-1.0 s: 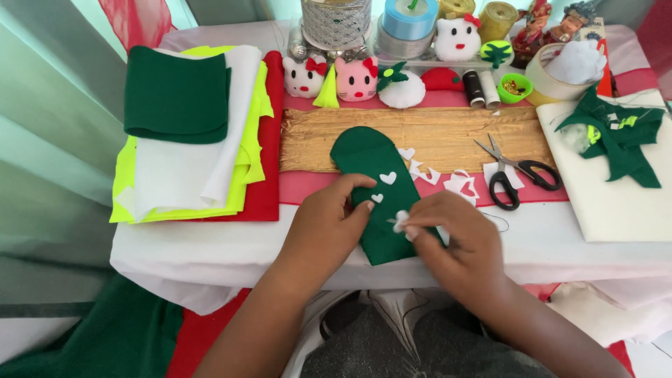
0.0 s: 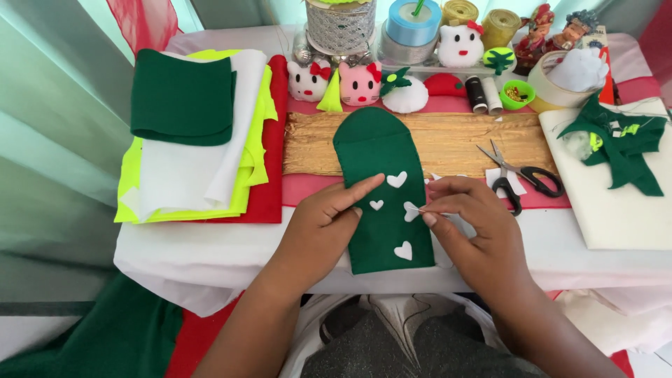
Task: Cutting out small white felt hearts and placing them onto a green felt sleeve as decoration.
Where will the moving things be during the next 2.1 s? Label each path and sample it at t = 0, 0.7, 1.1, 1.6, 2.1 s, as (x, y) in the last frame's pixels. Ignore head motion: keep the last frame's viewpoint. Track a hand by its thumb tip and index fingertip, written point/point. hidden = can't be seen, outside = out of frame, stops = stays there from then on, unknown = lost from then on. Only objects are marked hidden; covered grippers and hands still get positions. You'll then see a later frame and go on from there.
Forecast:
green felt sleeve: (382, 191) (362, 186) stops
small white felt heart: (412, 211) (387, 196) stops
left hand: (352, 212)/(381, 174) (340, 194)/(332, 147) (350, 199)/(351, 171) (363, 215)/(366, 185) (362, 217)/(374, 185)
right hand: (429, 210)/(426, 210) (550, 176)/(552, 171) (577, 130)/(585, 121) (484, 198)/(473, 178) (475, 195)/(473, 182)

